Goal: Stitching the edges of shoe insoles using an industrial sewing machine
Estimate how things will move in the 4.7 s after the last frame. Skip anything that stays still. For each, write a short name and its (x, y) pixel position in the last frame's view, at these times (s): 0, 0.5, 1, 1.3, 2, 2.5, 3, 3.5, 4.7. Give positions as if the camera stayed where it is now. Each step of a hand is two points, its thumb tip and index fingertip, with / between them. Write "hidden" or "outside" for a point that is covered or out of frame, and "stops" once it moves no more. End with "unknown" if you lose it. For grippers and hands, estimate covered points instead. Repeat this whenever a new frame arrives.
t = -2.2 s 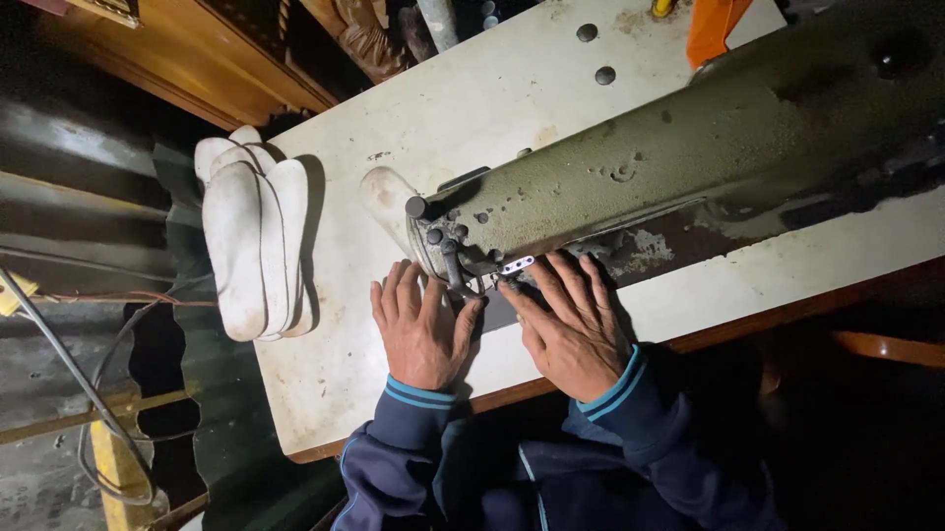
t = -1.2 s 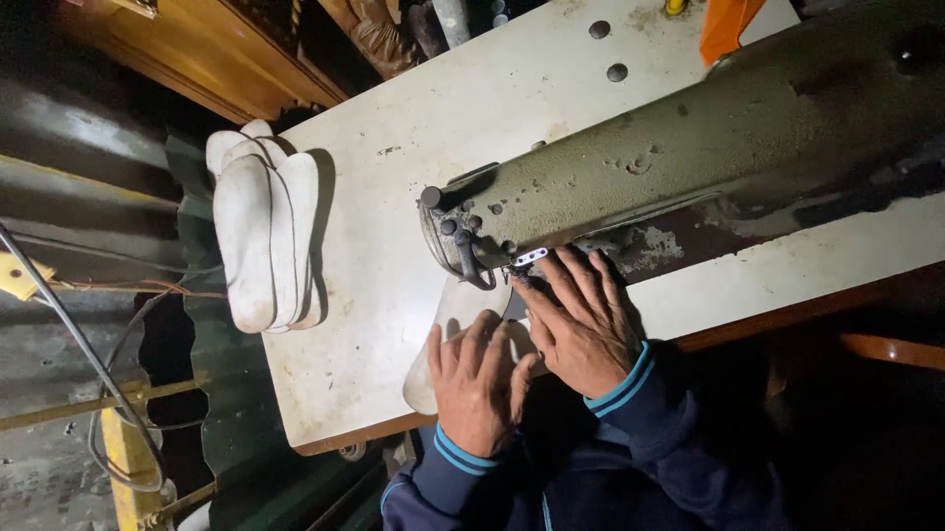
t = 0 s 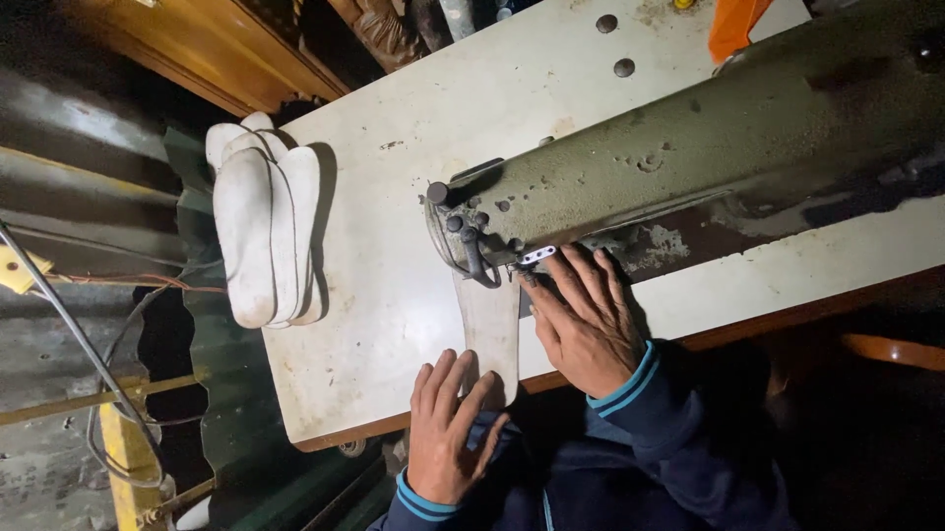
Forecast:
white shoe insole: (487, 317) (488, 303) (490, 295) (488, 291) (486, 277) (476, 262) (468, 247) (464, 235) (447, 200)
left hand: (506, 415)/(491, 372) (498, 399)/(492, 370) (509, 387)/(500, 361) (514, 380)/(499, 348) (515, 356)/(489, 322) (509, 342)/(487, 309) (508, 328)/(487, 298) (502, 317)/(483, 285) (456, 261)/(458, 229)

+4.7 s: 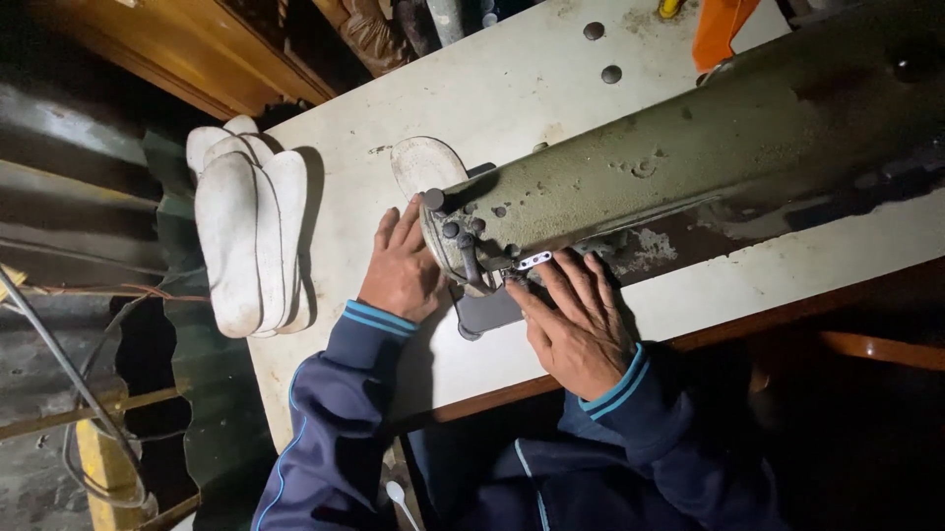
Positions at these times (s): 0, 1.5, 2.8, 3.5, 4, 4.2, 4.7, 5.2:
white shoe insole: (440, 207) (443, 320) (491, 326) (488, 312) (487, 304) (487, 300) (482, 291) (477, 274)
left hand: (449, 267)/(451, 235) (469, 364)/(447, 336) (531, 418)/(504, 388) (510, 398)/(492, 370) (499, 383)/(484, 357) (504, 381)/(485, 351) (515, 370)/(487, 339) (498, 354)/(481, 329)

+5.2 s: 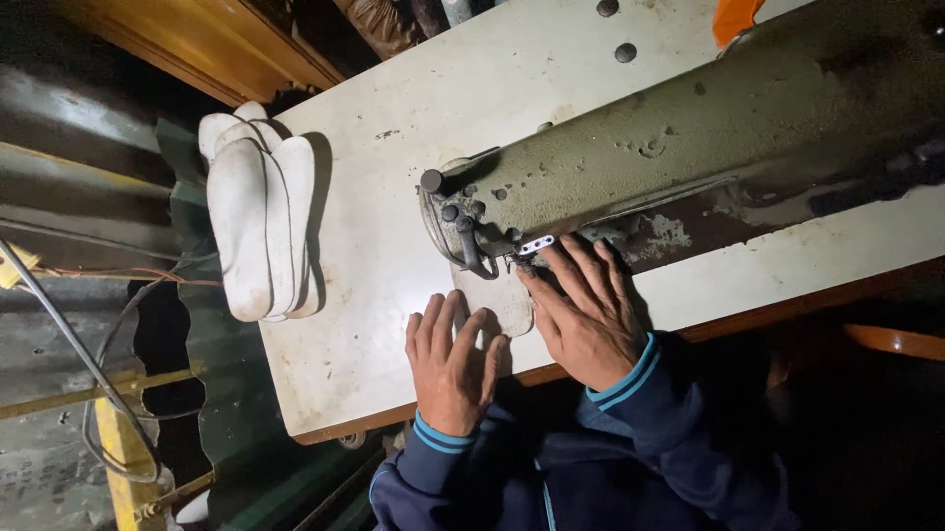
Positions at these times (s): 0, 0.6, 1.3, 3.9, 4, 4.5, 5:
white shoe insole: (480, 258) (474, 242) (466, 228) hidden hidden hidden (489, 310)
left hand: (500, 339)/(483, 314) (510, 322)/(478, 292) (495, 306)/(470, 277) unknown
right hand: (540, 298)/(518, 270) (537, 296)/(521, 270) (536, 295)/(526, 271) (558, 300)/(549, 259) (559, 300)/(548, 262) (554, 300)/(542, 265) (553, 306)/(537, 266)

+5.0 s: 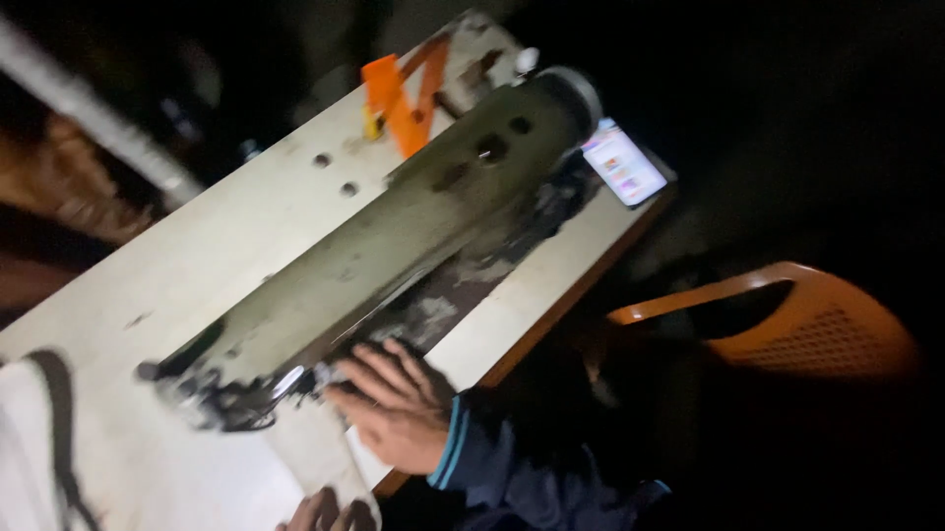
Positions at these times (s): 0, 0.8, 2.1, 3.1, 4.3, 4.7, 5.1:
white shoe insole: (313, 450) (300, 442) (287, 418) (264, 394) (241, 363) (228, 354) (221, 344)
left hand: (357, 518)/(356, 517) (364, 528)/(335, 503) (351, 488)/(314, 480) (327, 458)/(300, 451) (300, 438)/(276, 430) (293, 429)/(268, 430) (286, 427)/(257, 413)
right hand: (358, 418)/(324, 390) (340, 417)/(313, 399) (341, 417)/(308, 398) stops

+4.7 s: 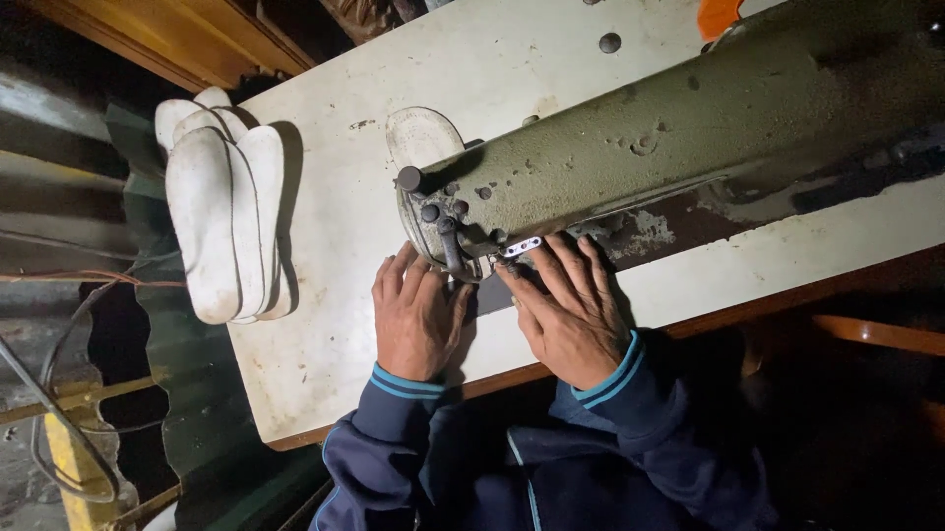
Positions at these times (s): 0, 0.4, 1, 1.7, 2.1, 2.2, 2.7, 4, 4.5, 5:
white shoe insole: (437, 189) (433, 176) (393, 198) (414, 319) (452, 326) (459, 326) (476, 321) (475, 303) (472, 293) (469, 282)
left hand: (469, 286)/(447, 276) (463, 281)/(442, 257) (463, 286)/(451, 272) (471, 314)/(467, 289) (489, 355)/(476, 321) (496, 366)/(482, 331) (509, 394)/(493, 356) (498, 391)/(472, 346) (495, 379)/(468, 333) (490, 363)/(465, 323)
right hand: (522, 294)/(499, 267) (523, 295)/(497, 267) (524, 294)/(504, 267) (526, 297)/(513, 275) (531, 294)/(519, 276) (531, 293)/(519, 275) (529, 297)/(509, 271) stops

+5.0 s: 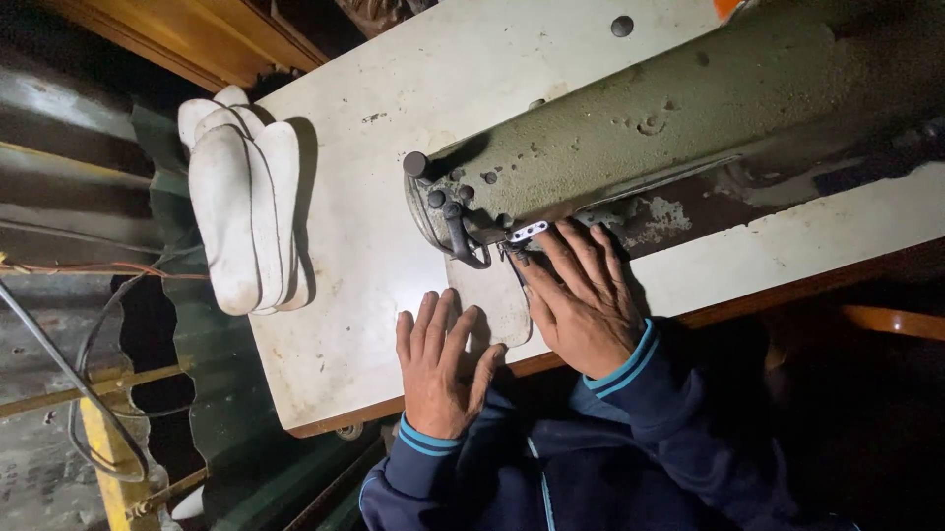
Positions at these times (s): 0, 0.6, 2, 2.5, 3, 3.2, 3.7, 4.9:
white shoe insole: (478, 270) (475, 257) (460, 209) (456, 194) (447, 183) (439, 182) (404, 214) (464, 301)
left hand: (500, 350)/(474, 310) (508, 336)/(471, 296) (487, 296)/(457, 271) (482, 289)/(452, 257) (473, 277)/(450, 247) (474, 272)/(449, 254) (472, 282)/(457, 264) (489, 346)/(470, 312)

